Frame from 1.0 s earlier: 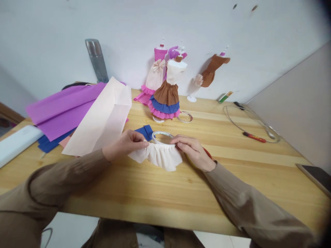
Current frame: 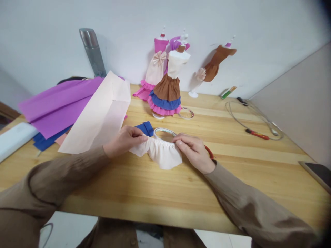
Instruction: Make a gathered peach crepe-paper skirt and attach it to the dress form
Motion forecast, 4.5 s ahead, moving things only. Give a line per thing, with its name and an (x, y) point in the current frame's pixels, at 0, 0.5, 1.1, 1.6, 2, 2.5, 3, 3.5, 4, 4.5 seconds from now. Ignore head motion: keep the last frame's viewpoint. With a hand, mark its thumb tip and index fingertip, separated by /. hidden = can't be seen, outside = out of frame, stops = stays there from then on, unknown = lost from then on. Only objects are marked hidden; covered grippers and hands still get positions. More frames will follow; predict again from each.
gathered peach crepe-paper skirt: (160, 152) (162, 133) (162, 128) (164, 143) (161, 145) (161, 133) (163, 123) (163, 123) (161, 139) (162, 153)
white tape roll: (165, 136) (176, 124) (177, 119) (172, 128) (169, 131) (175, 123) (178, 118) (176, 122) (174, 126) (168, 136)
left hand: (149, 138)/(140, 146) (156, 125)/(152, 128) (157, 120)/(153, 124) (152, 131)/(147, 140) (152, 133)/(146, 140) (152, 125)/(147, 129) (156, 120)/(150, 118) (154, 120)/(148, 117) (154, 131)/(147, 135) (150, 145)/(148, 147)
right hand: (176, 141)/(173, 146) (179, 129)/(177, 133) (180, 123)/(178, 125) (182, 135)/(176, 135) (179, 137)/(174, 138) (179, 130)/(170, 128) (177, 120)/(173, 120) (179, 120)/(174, 117) (179, 133)/(174, 130) (178, 141)/(173, 138)

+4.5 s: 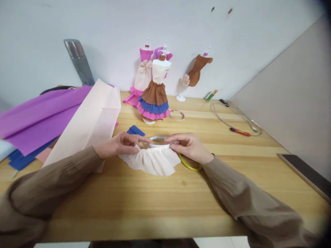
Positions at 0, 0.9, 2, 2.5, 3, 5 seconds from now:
gathered peach crepe-paper skirt: (154, 160) (161, 169) (147, 167) (150, 181) (154, 151) (147, 175)
white tape roll: (159, 141) (160, 146) (153, 141) (161, 154) (167, 138) (159, 147)
scissors with yellow and red handles: (186, 158) (184, 153) (195, 155) (186, 159) (184, 144) (188, 146)
left hand: (141, 153)/(139, 155) (142, 161)/(140, 164) (131, 160)/(134, 163) (138, 160)/(140, 162) (139, 138)/(137, 144) (152, 157)/(137, 159)
right hand: (169, 146)/(164, 143) (189, 153)/(178, 142) (196, 171)/(182, 153) (176, 165)/(176, 153) (174, 147)/(179, 139) (180, 151)/(178, 139)

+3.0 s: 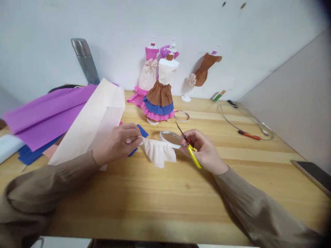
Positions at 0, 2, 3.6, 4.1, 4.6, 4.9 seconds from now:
gathered peach crepe-paper skirt: (157, 152) (150, 176) (169, 176) (167, 176) (162, 159) (151, 137)
white tape roll: (172, 139) (163, 148) (169, 132) (169, 134) (161, 123) (154, 113)
scissors with yellow and red handles: (189, 146) (194, 148) hidden hidden hidden (175, 163)
left hand: (143, 138)/(140, 144) (156, 158)/(140, 160) (157, 156)/(149, 164) (155, 157)/(151, 164) (150, 142)/(146, 150) (139, 125)/(138, 133)
right hand: (178, 149)/(184, 140) (185, 154)/(183, 140) unknown

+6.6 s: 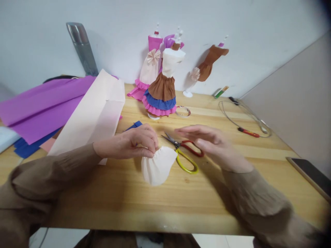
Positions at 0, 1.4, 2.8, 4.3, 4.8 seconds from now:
gathered peach crepe-paper skirt: (158, 165) (139, 162) (150, 141) (149, 142) (142, 129)
left hand: (155, 156)/(149, 160) (154, 147)/(152, 150) (157, 145)/(155, 145) (141, 129)/(145, 132) (148, 136)/(145, 140)
right hand: (190, 140)/(180, 132) (159, 154)/(165, 161) (158, 141)/(151, 144) (165, 150)/(147, 136) (158, 153)/(144, 142)

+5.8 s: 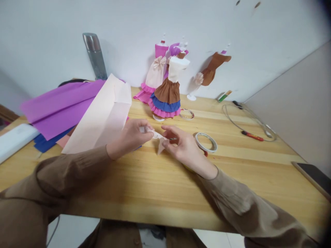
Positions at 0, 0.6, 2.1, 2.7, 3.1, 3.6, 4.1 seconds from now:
gathered peach crepe-paper skirt: (158, 140) (167, 144) (165, 155) (166, 157) (166, 157) (167, 152) (168, 145)
left hand: (153, 134)/(153, 135) (157, 131)/(151, 136) (167, 145)/(158, 146) (168, 146)/(157, 147) (163, 145)/(157, 145) (166, 144)/(157, 145) (164, 135)/(157, 141)
right hand: (163, 142)/(160, 128) (175, 135)/(172, 129) (164, 143)/(162, 145) (167, 139)/(167, 146) (163, 143)/(167, 145) (168, 138)/(172, 142) (173, 134)/(176, 137)

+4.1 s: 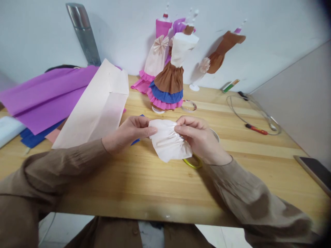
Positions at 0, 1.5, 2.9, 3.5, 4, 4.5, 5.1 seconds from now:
gathered peach crepe-paper skirt: (169, 141) (165, 134) (165, 128) (165, 128) (162, 127) (166, 125) (164, 154)
left hand: (163, 130)/(156, 136) (163, 134)/(162, 139) (170, 150)/(166, 151) (166, 151)/(162, 153) (166, 152)/(160, 156) (167, 154)/(160, 156) (160, 136)/(157, 135)
right hand: (174, 128)/(178, 131) (173, 124)/(178, 128) (176, 120)/(179, 123) (174, 119)/(176, 122) (173, 119)/(173, 122) (175, 117)/(176, 119) (163, 135)/(166, 139)

